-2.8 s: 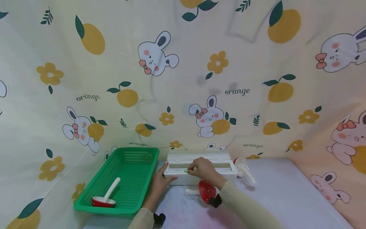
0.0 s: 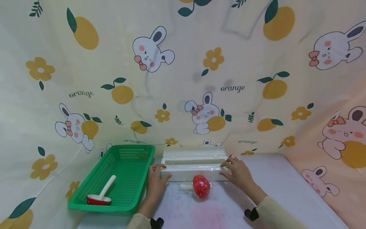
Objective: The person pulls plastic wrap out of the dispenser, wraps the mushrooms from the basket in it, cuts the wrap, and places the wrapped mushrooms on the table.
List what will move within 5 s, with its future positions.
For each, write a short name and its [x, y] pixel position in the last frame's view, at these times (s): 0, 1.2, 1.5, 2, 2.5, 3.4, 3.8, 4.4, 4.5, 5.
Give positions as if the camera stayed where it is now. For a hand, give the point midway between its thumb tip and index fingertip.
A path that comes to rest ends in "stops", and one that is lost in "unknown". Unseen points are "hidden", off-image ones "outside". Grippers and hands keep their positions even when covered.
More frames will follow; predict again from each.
left hand: [172, 171] [184, 187] [188, 189] [190, 187] [190, 191] [188, 181] [189, 184] [189, 181] stops
right hand: [224, 170] [218, 187] [215, 185] [211, 185] [211, 184] [211, 180] [213, 183] [214, 182] [214, 180] [216, 175]

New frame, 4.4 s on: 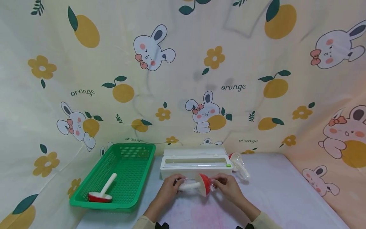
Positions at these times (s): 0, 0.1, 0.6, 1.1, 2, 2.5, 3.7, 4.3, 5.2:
red-capped toy mushroom: [200, 185] [200, 183] [201, 180] [200, 180] [200, 177] [202, 178] [202, 182] [204, 184] [209, 174]
left hand: [189, 179] [189, 177] [190, 178] [190, 179] [190, 177] [190, 179] [192, 185] [194, 188] [199, 183]
right hand: [214, 180] [214, 179] [216, 174] [214, 178] [214, 175] [213, 178] [211, 178] [212, 181] [219, 172]

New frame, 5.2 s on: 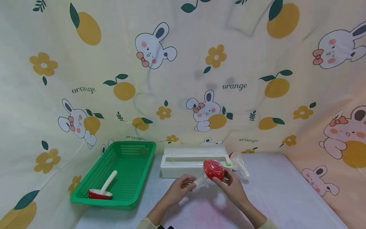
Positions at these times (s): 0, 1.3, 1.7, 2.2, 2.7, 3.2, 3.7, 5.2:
red-capped toy mushroom: [210, 172] [255, 157] [255, 160] [252, 163] [259, 165] stops
left hand: [199, 181] [176, 160] [176, 161] [173, 158] [172, 157] [172, 156] [172, 156] [171, 146]
right hand: [220, 171] [264, 155] [262, 155] [260, 158] [232, 158] [224, 164] [225, 161] [225, 149]

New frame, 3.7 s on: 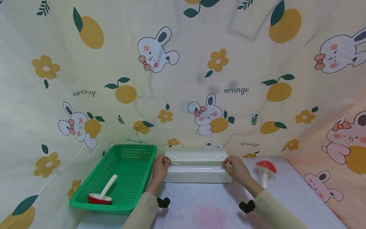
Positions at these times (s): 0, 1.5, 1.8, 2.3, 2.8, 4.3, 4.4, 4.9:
clear plastic wrap sheet: [196, 164] [197, 158] [197, 157] [197, 156] [197, 154] [197, 148] stops
left hand: [173, 160] [172, 150] [172, 148] [172, 145] [171, 141] [170, 128] [170, 128] [169, 125]
right hand: [226, 165] [227, 153] [227, 151] [227, 147] [228, 143] [231, 130] [231, 129] [232, 125]

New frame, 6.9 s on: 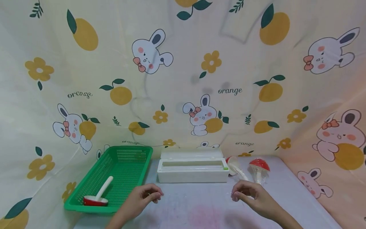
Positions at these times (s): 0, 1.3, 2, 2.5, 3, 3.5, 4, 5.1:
red-capped toy mushroom: [98, 197] [98, 197] [98, 197] [98, 197] [99, 195] [99, 195] [100, 193] [108, 179]
clear plastic wrap sheet: [195, 184] [195, 205] stops
left hand: [165, 193] [166, 224] [161, 224] [137, 199] [109, 189] [105, 193] [109, 195] [112, 177]
right hand: [237, 193] [231, 223] [231, 225] [230, 226] [230, 225] [230, 225] [229, 224] [225, 220]

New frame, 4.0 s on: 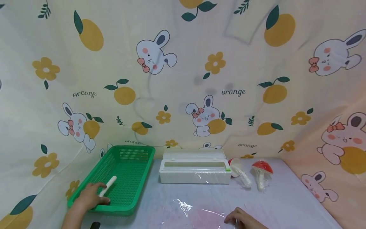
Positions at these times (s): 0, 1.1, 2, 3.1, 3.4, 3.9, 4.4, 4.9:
red-capped toy mushroom: [103, 192] [110, 179] [155, 176] [191, 190] [193, 194] [191, 194] [193, 192] [194, 194]
left hand: [111, 194] [114, 176] [158, 176] [194, 190] [196, 192] stops
right hand: [231, 227] [227, 222] [228, 220] [233, 227] stops

